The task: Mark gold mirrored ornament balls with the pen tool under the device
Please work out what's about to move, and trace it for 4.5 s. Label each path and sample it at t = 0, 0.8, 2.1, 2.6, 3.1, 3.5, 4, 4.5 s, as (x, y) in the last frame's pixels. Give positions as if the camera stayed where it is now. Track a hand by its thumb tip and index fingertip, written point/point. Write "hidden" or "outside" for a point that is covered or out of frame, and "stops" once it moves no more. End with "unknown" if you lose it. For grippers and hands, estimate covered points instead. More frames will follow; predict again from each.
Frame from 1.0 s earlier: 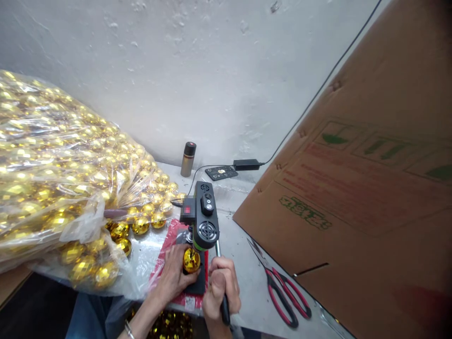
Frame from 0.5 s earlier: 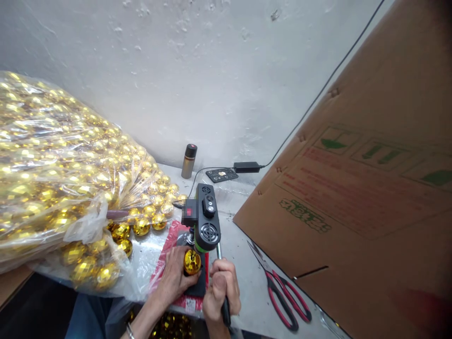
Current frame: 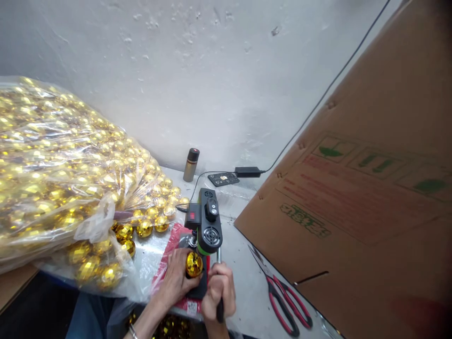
black-handled drill press lever: (220, 306) (236, 298) (239, 297) (237, 301) (229, 309) (230, 314) (229, 313) (226, 307)
gold mirrored ornament ball: (194, 265) (185, 300) hidden hidden hidden hidden hidden hidden
gold mirrored ornament ball: (144, 228) (144, 228) (177, 260) (190, 262) (194, 264) stops
left hand: (196, 274)/(194, 256) (179, 276)/(169, 242) (176, 246)/(174, 247) (193, 268)/(188, 248) (197, 274)/(194, 254) stops
right hand: (219, 278)/(208, 287) (227, 262)/(215, 272) (228, 260)/(216, 273) (226, 263)/(216, 275) (223, 273)/(212, 283) (222, 278)/(210, 288) stops

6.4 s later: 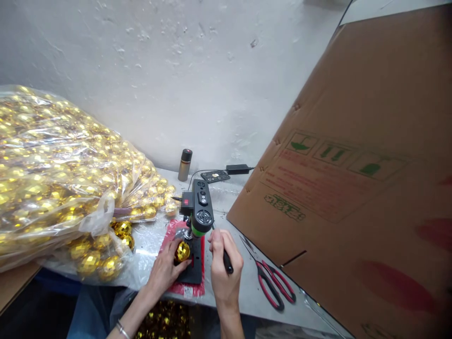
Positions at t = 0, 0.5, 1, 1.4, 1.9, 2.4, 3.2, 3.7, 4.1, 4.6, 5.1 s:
black-handled drill press lever: (227, 261) (227, 265) (224, 272) (218, 281) (219, 283) (219, 284) (213, 276) (224, 273) (222, 275) (230, 259) (227, 265)
gold mirrored ornament ball: hidden hidden hidden hidden hidden hidden (153, 214) (153, 214) (156, 214) (177, 240) (187, 249)
left hand: (185, 258)/(183, 240) (189, 258)/(187, 240) (193, 260)/(188, 244) (193, 261)/(188, 244) (194, 262)/(189, 245) (194, 262)/(189, 246) (195, 263)/(190, 244) (162, 242)/(163, 227) (157, 223)/(163, 211) (180, 239)/(176, 234) (188, 260)/(185, 241)
right hand: (217, 232)/(210, 249) (217, 237)/(208, 250) (215, 244)/(206, 254) (213, 255)/(203, 264) (213, 257)/(204, 267) (213, 256)/(204, 267) (211, 257)/(202, 267) (214, 245)/(206, 256) (214, 246)/(205, 257) (220, 228)/(211, 247) (218, 236)/(209, 250)

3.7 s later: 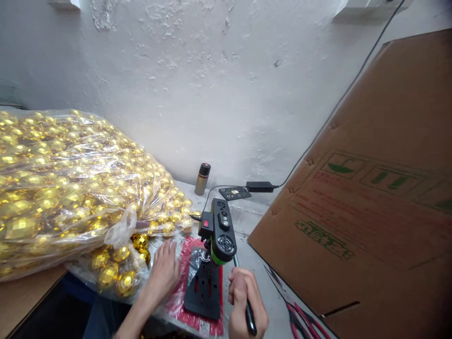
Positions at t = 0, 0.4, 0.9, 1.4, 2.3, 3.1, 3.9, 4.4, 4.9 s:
black-handled drill press lever: (249, 316) (247, 318) (258, 301) (254, 308) (243, 329) (242, 322) (256, 312) (245, 318) (254, 310)
gold mirrored ornament ball: (169, 229) (171, 229) (193, 263) (203, 275) (207, 279) (207, 279) (205, 281) hidden hidden
gold mirrored ornament ball: (143, 256) (143, 256) (143, 256) (143, 256) (143, 256) (143, 256) (143, 256) (141, 257) (179, 260)
left hand: (176, 260)/(177, 244) (171, 239)/(178, 226) (196, 261)/(190, 253) (203, 286)/(200, 263) (209, 292)/(205, 269) (209, 293)/(205, 269) (204, 301)/(203, 270) (147, 255)/(143, 253) (177, 252)/(176, 249)
right hand: (237, 277)/(226, 288) (236, 279)/(225, 290) (245, 260)/(235, 281) (243, 269)/(232, 284) (236, 292)/(224, 304) (235, 290)/(225, 303) (240, 273)/(230, 285) (236, 281)/(224, 289) (241, 270)/(230, 284)

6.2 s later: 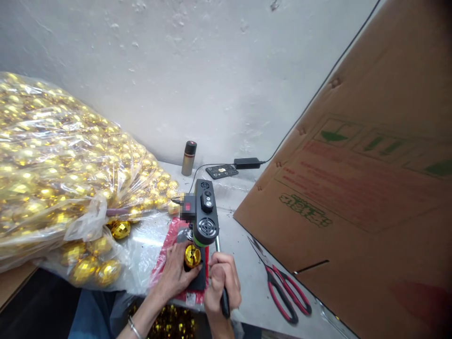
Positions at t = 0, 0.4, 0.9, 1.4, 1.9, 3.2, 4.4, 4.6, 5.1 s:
black-handled drill press lever: (225, 301) (225, 302) (224, 302) (217, 296) (236, 288) (234, 291) (236, 290) (229, 299) (226, 303)
gold mirrored ornament ball: (192, 256) (193, 256) (192, 256) (193, 255) (185, 270) hidden hidden hidden hidden
gold mirrored ornament ball: (120, 229) (120, 229) (120, 229) (120, 229) (120, 229) (180, 248) (191, 257) stops
left hand: (197, 264)/(194, 248) (197, 264)/(193, 248) (197, 265)/(194, 247) (196, 264)/(193, 246) (189, 281)/(187, 253) (181, 247)/(182, 234) (196, 264)/(193, 247) stops
right hand: (217, 267)/(206, 277) (216, 269)/(206, 279) (216, 269)/(207, 279) (212, 272)/(202, 278) (224, 252)/(212, 265) (222, 252)/(211, 264) (223, 250)/(212, 263) (219, 262)/(208, 273) (217, 269)/(208, 280)

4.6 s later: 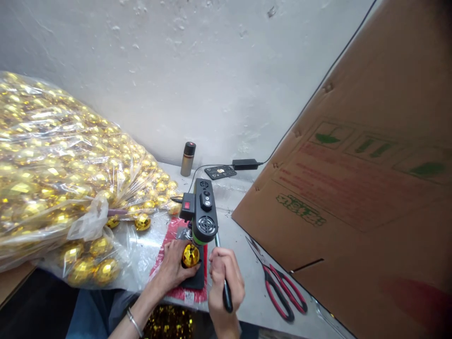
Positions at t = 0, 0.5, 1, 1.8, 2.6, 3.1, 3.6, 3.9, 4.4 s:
black-handled drill press lever: (227, 295) (223, 299) (223, 298) (212, 290) (222, 290) (235, 278) (232, 286) (232, 289) (223, 299)
gold mirrored ornament ball: (143, 222) (143, 222) (143, 222) (143, 222) (146, 223) (178, 247) (188, 253) (192, 255) (192, 252)
left hand: (195, 265)/(192, 247) (195, 266)/(193, 249) (195, 264)/(193, 249) (195, 262)/(192, 245) (152, 221)/(146, 214) (178, 239)/(171, 233) (188, 257)/(183, 240) (192, 262)/(190, 243) (194, 266)/(192, 249)
right hand: (217, 259)/(207, 270) (215, 267)/(206, 277) (215, 267)/(206, 278) (212, 270)/(201, 276) (216, 258)/(207, 272) (223, 241)/(217, 265) (221, 249)/(211, 266) (220, 252)/(210, 265) (216, 266)/(206, 277)

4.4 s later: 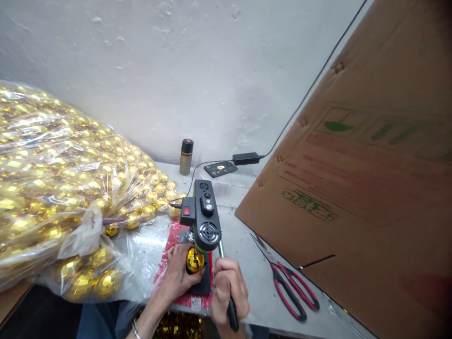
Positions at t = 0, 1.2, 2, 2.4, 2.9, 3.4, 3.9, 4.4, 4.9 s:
black-handled drill press lever: (232, 312) (229, 290) (239, 301) (235, 302) (243, 292) (242, 295) (240, 300) (232, 309) (231, 309)
gold mirrored ornament ball: (195, 260) (193, 260) (180, 301) hidden hidden hidden hidden hidden hidden
gold mirrored ornament ball: hidden hidden hidden hidden (166, 239) (188, 252) (194, 257) stops
left hand: (199, 269)/(196, 251) (201, 271)/(198, 250) (179, 275)/(173, 244) (141, 224)/(137, 211) (169, 237)/(168, 229) (192, 259)/(188, 240) (196, 263)/(193, 246) (200, 267)/(196, 248) (199, 268)/(197, 250)
right hand: (222, 274)/(212, 287) (222, 274)/(212, 290) (224, 260)/(214, 270) (222, 264)/(213, 272) (227, 253)/(216, 270) (229, 256)/(218, 273) (227, 260)/(215, 274) (222, 271)/(212, 284) (222, 274)/(210, 285)

